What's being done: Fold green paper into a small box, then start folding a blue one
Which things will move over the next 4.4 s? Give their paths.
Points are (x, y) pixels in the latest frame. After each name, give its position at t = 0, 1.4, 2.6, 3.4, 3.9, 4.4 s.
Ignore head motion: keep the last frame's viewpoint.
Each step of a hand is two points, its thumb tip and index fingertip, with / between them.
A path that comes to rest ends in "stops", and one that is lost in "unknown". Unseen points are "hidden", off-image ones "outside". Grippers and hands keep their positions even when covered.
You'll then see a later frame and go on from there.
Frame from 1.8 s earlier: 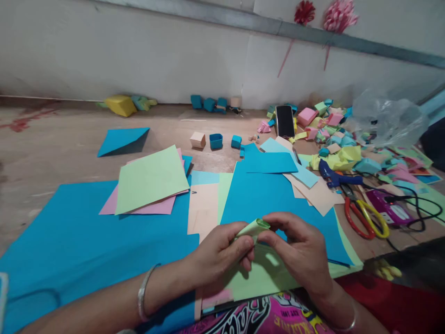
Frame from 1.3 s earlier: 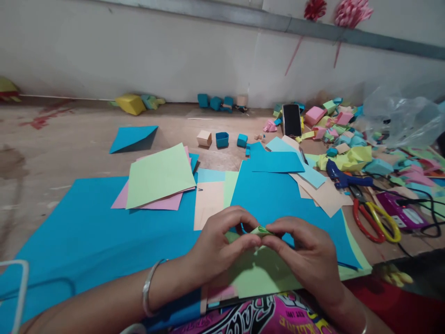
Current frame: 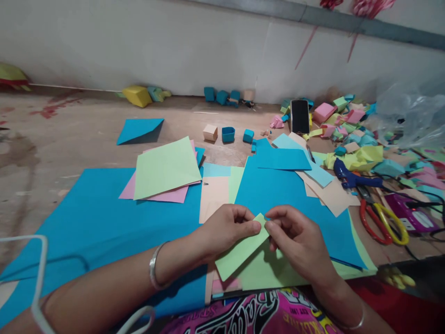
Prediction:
small folded green paper: (243, 248) (268, 218) (270, 224) (274, 230) (273, 234) (261, 215)
left hand: (266, 226)/(255, 231) (250, 220)/(264, 204) (242, 231)/(261, 216) (261, 232)/(258, 244) (262, 229)/(259, 240) (252, 207)/(248, 212)
right hand: (269, 222)/(267, 219) (288, 228)/(287, 216) (287, 231)/(287, 231) (292, 228)/(290, 233) (300, 219)/(308, 205) (283, 211)/(279, 212)

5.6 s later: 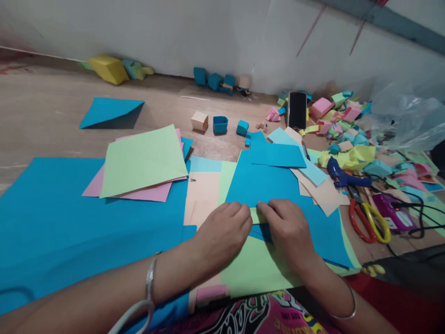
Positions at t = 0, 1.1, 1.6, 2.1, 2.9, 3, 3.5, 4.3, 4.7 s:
small folded green paper: (254, 215) (251, 216) (257, 215) (261, 214) (264, 224) (266, 229) (256, 237) (258, 232) (258, 229)
left hand: (245, 223)/(245, 225) (225, 229)/(226, 232) (252, 235)/(254, 219) (250, 224)/(260, 214) (252, 224)/(259, 215) (268, 247)/(266, 224) (262, 243)/(265, 238) (260, 238)/(251, 234) (256, 235)/(249, 244)
right hand: (266, 214)/(260, 208) (280, 219)/(271, 206) (279, 219)/(270, 206) (282, 215)/(270, 207) (293, 231)/(284, 229) (287, 240)/(275, 234) (272, 235)/(262, 232) (275, 235)/(266, 231) (275, 237)/(260, 233)

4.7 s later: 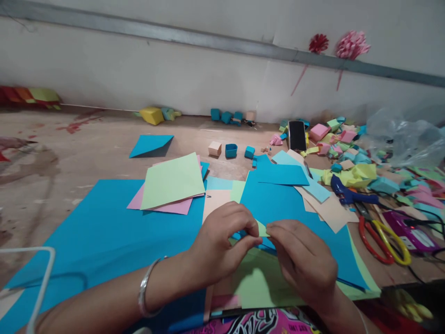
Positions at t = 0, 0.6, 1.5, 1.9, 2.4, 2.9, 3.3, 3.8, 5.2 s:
small folded green paper: (263, 231) (260, 231) (265, 223) (267, 218) (267, 220) (266, 216) (263, 221) (262, 221) (239, 207)
left hand: (261, 235)/(256, 241) (257, 233)/(258, 224) (253, 228)/(255, 225) (259, 247)/(261, 225) (258, 246)/(258, 228) (259, 244)/(259, 226) (257, 244)/(256, 226) (256, 237)/(248, 223) (246, 211)/(240, 197)
right hand: (279, 240)/(265, 235) (271, 234)/(270, 243) (284, 226)/(285, 231) (269, 234)/(259, 216) (305, 229)/(292, 212) (266, 233)/(259, 216) (291, 233)/(281, 214) (296, 232)/(282, 220) (262, 209)/(265, 218)

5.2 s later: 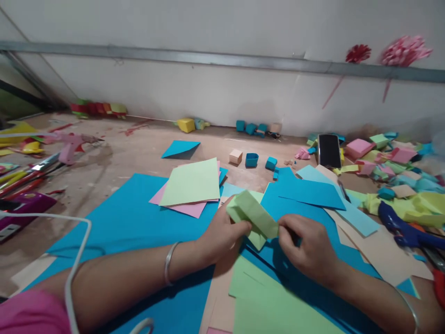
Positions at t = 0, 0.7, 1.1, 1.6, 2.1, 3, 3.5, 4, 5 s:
small folded green paper: (253, 219) (254, 233) (258, 227) (263, 224) (262, 226) (264, 221) stops
left hand: (261, 224)/(256, 207) (254, 230)/(257, 209) (255, 221)/(253, 199) (263, 241)/(252, 242) (269, 256)/(265, 240) (255, 226)/(257, 223) (253, 222)/(257, 214) (252, 223)/(259, 215) (253, 223)/(257, 197)
right hand: (281, 227)/(284, 239) (273, 263)/(256, 261) (279, 250)/(276, 251) (285, 236)/(281, 238) (284, 239)/(270, 236) (278, 224)/(282, 229) (275, 223)/(283, 230) (275, 224)/(282, 230) (276, 222)/(274, 200)

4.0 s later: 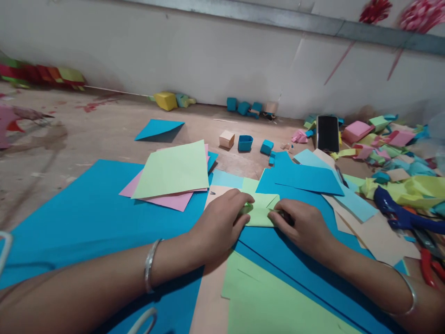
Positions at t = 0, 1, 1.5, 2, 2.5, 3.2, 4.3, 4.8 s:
small folded green paper: (259, 211) (257, 211) (259, 218) (260, 220) (261, 206) (241, 195) (262, 219) (260, 222)
left hand: (246, 215)/(254, 206) (247, 214)/(252, 186) (248, 215)/(251, 224) (252, 240)/(252, 231) (258, 215)/(253, 188) (247, 205)/(255, 198) (261, 238)/(261, 229) (264, 240)/(261, 228)
right hand: (271, 214)/(279, 220) (272, 212)/(271, 189) (279, 214)/(270, 215) (283, 230)/(267, 218) (288, 218)/(279, 214) (271, 233)/(263, 222) (282, 223)/(276, 227) (280, 228)/(276, 227)

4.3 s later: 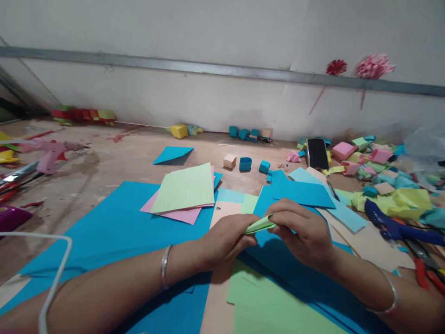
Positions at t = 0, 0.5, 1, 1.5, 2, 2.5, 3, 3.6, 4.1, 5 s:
small folded green paper: (260, 225) (259, 227) (261, 229) (261, 238) (264, 231) (263, 230) (260, 232) (258, 239) (253, 258) (256, 253)
left hand: (259, 240)/(261, 237) (262, 243)/(261, 235) (259, 242)/(253, 242) (262, 253)/(249, 253) (263, 247)/(254, 249) (259, 239)/(256, 241) (262, 241)/(259, 236) (260, 238)/(253, 240) (260, 232)/(253, 244) (272, 256)/(258, 248)
right hand: (274, 226)/(270, 229) (272, 229)/(270, 230) (271, 232)/(272, 239) (278, 226)/(276, 236) (284, 213)/(277, 220) (271, 233)/(276, 233) (271, 240)/(264, 246) (262, 241)/(263, 240) (265, 237)/(276, 252) (273, 224)/(273, 235)

